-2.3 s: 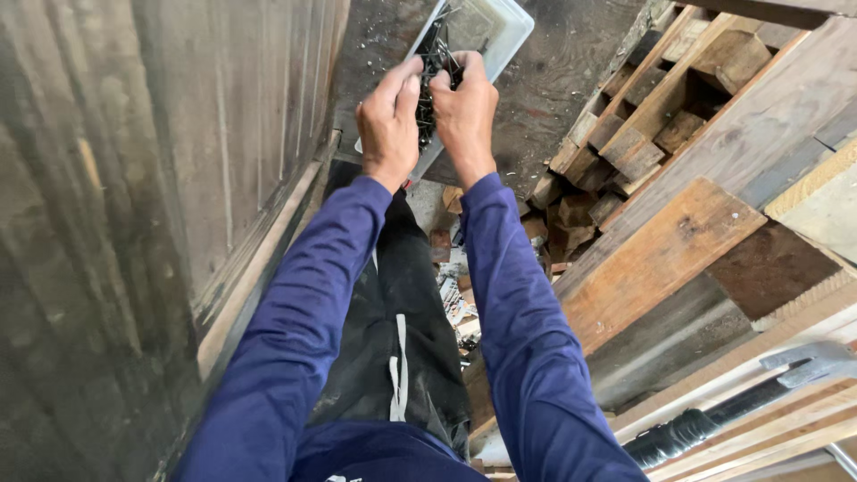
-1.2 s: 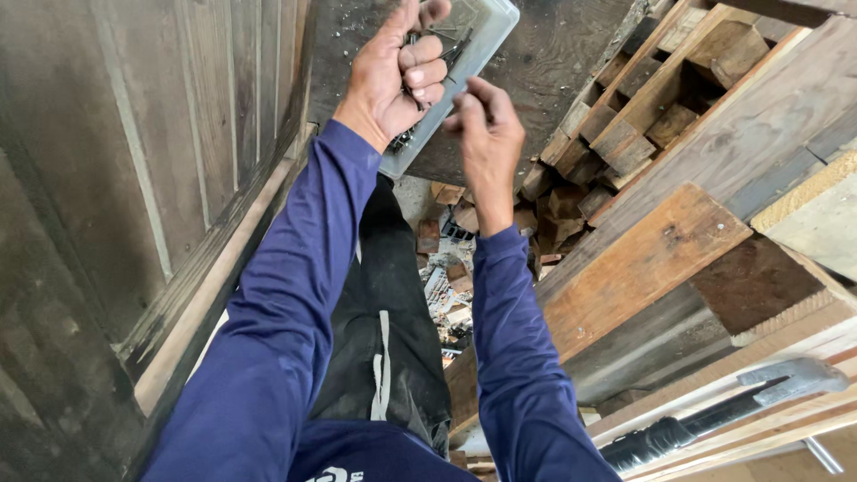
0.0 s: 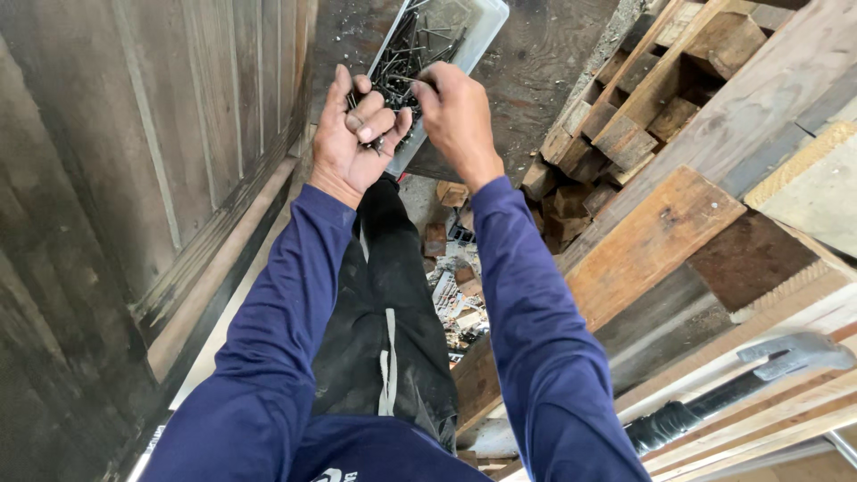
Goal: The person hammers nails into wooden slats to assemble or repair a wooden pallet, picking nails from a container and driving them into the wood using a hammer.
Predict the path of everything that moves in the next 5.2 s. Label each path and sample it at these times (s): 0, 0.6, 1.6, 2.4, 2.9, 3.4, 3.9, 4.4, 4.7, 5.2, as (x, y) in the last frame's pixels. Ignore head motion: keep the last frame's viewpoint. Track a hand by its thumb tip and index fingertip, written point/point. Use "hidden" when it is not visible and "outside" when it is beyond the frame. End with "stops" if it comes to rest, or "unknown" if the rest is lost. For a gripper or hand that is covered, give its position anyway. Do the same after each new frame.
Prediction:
claw hammer with black grip: (734, 391) (734, 391) (734, 391) outside outside outside outside outside outside outside
handful of dark nails: (362, 114) (414, 92) (669, 453) outside outside outside outside outside stops
left hand: (333, 70)/(359, 87) (378, 44)/(403, 71) (670, 477)/(660, 466) outside outside outside outside outside outside outside
right hand: (416, 84)/(425, 80) (441, 129)/(436, 130) outside outside outside outside outside outside outside outside

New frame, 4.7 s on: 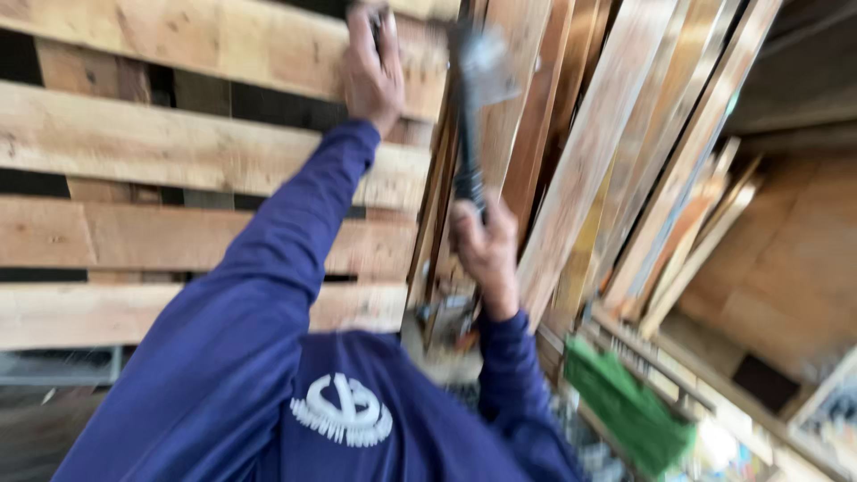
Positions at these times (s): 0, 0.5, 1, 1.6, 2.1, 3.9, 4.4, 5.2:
claw hammer with black grip: (467, 134) (622, 151) (532, 148) (467, 182) (457, 186) (452, 248) (448, 259) (567, 387)
handful of dark nails: (376, 24) (375, 31) (391, 31) (401, 56) (416, 84) hidden (403, 147) (388, 148)
left hand: (383, 3)/outside (388, 29)/(386, 40) (411, 42)/(409, 40) (431, 71)/(423, 68) (437, 95)/(436, 89) (379, 46)/(368, 66) (425, 150)/(420, 148) (406, 148)/(410, 131)
right hand: (459, 201)/(460, 207) (538, 221)/(530, 213) (488, 224)/(482, 224) (435, 236)/(432, 242) (436, 233)/(434, 235) (426, 296)/(423, 288) (420, 301)/(417, 302) (514, 388)/(514, 350)

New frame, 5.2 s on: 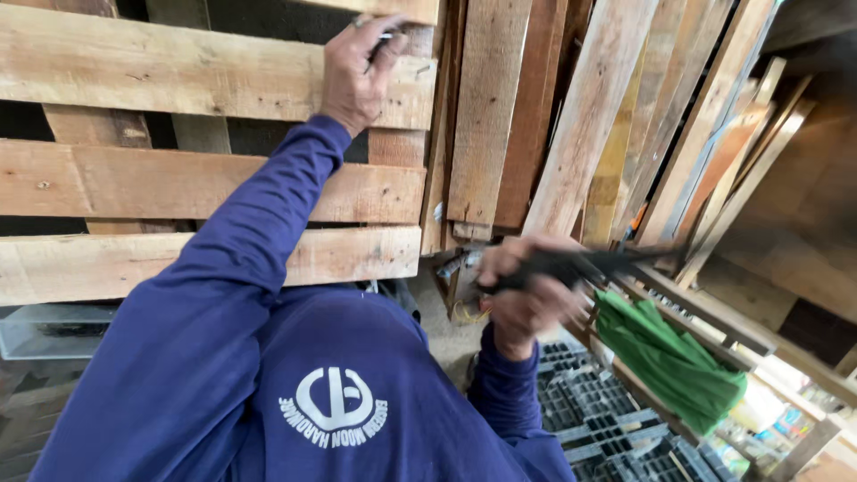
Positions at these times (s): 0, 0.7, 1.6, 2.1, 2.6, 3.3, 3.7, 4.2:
claw hammer with black grip: (609, 262) (566, 190) (465, 147) (498, 150) (442, 145) (475, 161) (449, 169) (443, 178)
handful of dark nails: (380, 44) (392, 20) (381, 9) (352, 12) (339, 6) (355, 41) (376, 154) (370, 151)
left hand: (400, 39)/(403, 20) (409, 13)/(404, 18) (399, 7)/(392, 7) outside (351, 3)/outside (382, 41)/(380, 53) (398, 112)/(391, 113) (399, 121)/(396, 125)
right hand: (545, 283)/(542, 246) (533, 229)/(493, 219) (473, 197)/(438, 209) (476, 199)/(470, 200) (450, 191)/(459, 201) (450, 232)/(451, 227) (438, 228)/(442, 231) (432, 240)/(433, 244)

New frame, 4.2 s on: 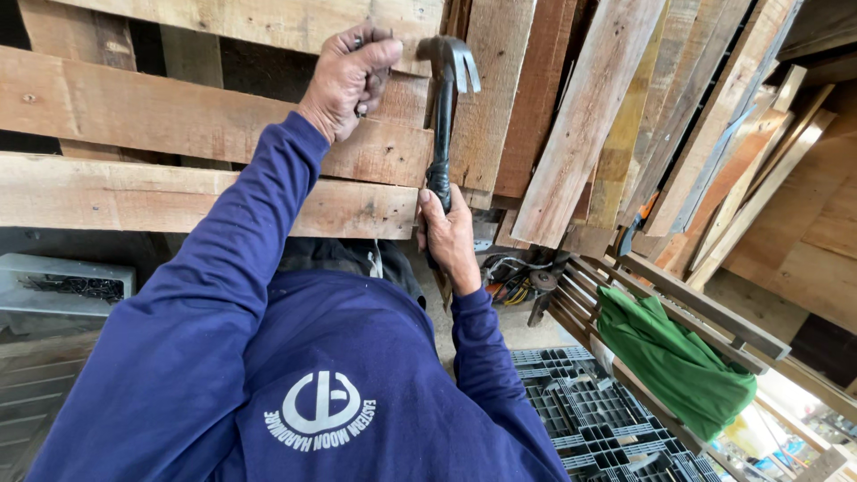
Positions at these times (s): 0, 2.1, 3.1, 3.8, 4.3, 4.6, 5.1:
claw hammer with black grip: (442, 134) (511, 151) (475, 132) (520, 149) stops
handful of dark nails: (364, 83) outside hidden (343, 94) (285, 86) stops
reddish-brown wooden slat: (188, 118) (188, 118) (188, 118) (173, 104) (145, 104) (138, 100) (138, 99)
left hand: (397, 50)/(394, 56) outside outside/(391, 9) (365, 107)/(351, 104) (308, 95)/(298, 92) stops
right hand: (424, 195)/(426, 204) (479, 205)/(480, 207) (454, 194)/(452, 205) (418, 160)/(438, 146) (421, 159)/(433, 147) (426, 158)/(432, 146) (428, 155)/(434, 146)

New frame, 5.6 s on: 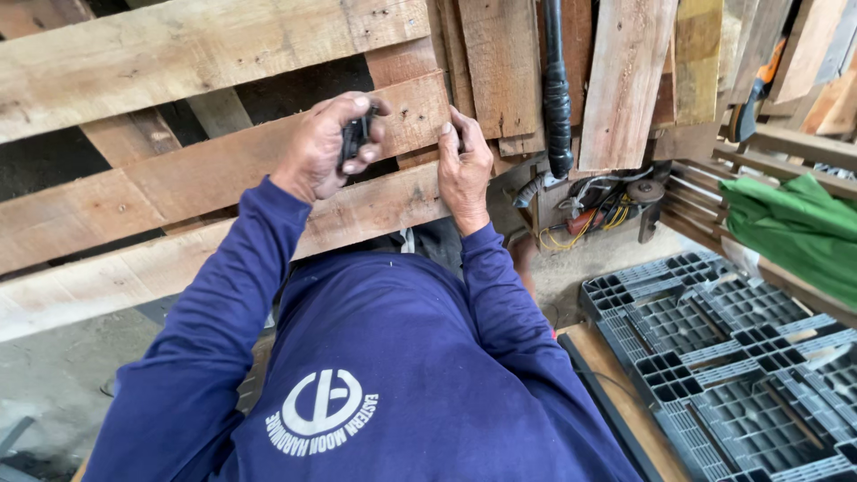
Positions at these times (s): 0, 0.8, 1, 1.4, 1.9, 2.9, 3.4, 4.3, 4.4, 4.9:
claw hammer with black grip: (554, 60) (554, 60) (554, 60) (554, 55) (565, 128) (458, 250) (422, 256) (418, 236) (432, 238) (461, 211)
handful of dark nails: (355, 137) (374, 155) (376, 154) (384, 140) (398, 96) (389, 90) (390, 93) (394, 90) (400, 94) (411, 92)
reddish-brown wooden slat: (208, 177) (214, 175) (226, 174) (226, 174) (226, 174) (197, 187) (185, 196) (208, 193) (209, 184) (209, 184)
left hand: (362, 102)/(380, 110) (385, 130)/(388, 126) (396, 137)/(389, 135) (404, 118)/(395, 120) (429, 83)/(420, 75) (414, 86)/(408, 84) (419, 89)/(413, 84) (424, 88)/(414, 85) (428, 92)/(421, 85) (435, 100)/(432, 89)
right hand: (446, 125)/(452, 108) (448, 124)/(451, 106) (453, 126)/(463, 100) (535, 111)/(576, 77) (547, 161)/(556, 150) (410, 278)/(409, 278) (377, 276)/(371, 273) (376, 262)/(374, 261) (384, 271)/(393, 263) (420, 263)/(431, 254)

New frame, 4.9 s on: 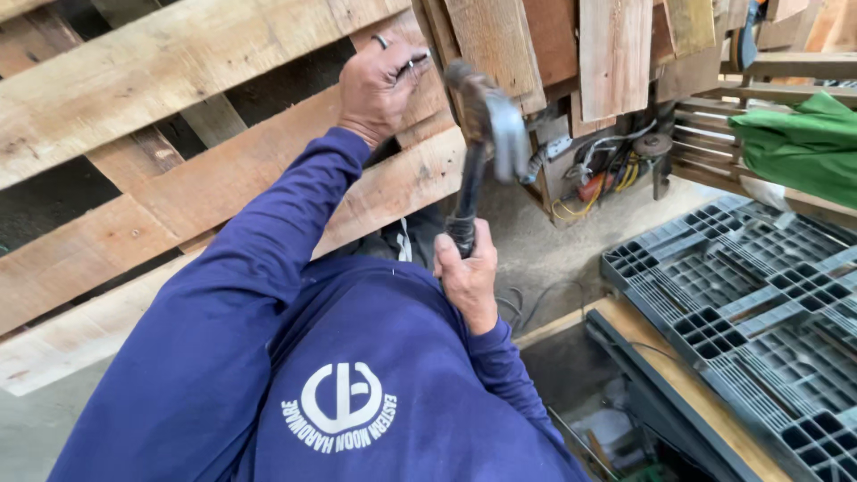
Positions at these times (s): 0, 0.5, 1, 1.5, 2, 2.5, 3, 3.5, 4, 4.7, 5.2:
claw hammer with black grip: (471, 181) (487, 161) (452, 153) (456, 154) (472, 136) (480, 126) (485, 132) (541, 142) (744, 182) (522, 166) (493, 174)
handful of dark nails: (402, 67) (384, 75) (358, 58) (327, 39) (338, 53) (358, 102) (369, 107) (404, 112) (338, 84) (326, 63) (309, 67)
left hand: (427, 71)/(422, 61) (388, 60)/(397, 27) (360, 34)/(365, 17) (343, 39)/(342, 21) (358, 26)/(349, 33) (356, 66)/(364, 75) (399, 96)/(398, 89) (429, 107)/(423, 98) (349, 65)/(361, 77) (318, 46)/(325, 60) (312, 61)/(299, 40)
right hand: (439, 240)/(449, 230) (452, 216)/(459, 216) (450, 198)/(454, 202) (449, 202)/(453, 207) (472, 183)/(479, 189) (483, 182)/(491, 190) (498, 193)/(505, 199) (535, 213)/(534, 208) (594, 258)/(577, 223) (532, 201)/(538, 200) (499, 210)/(504, 213)

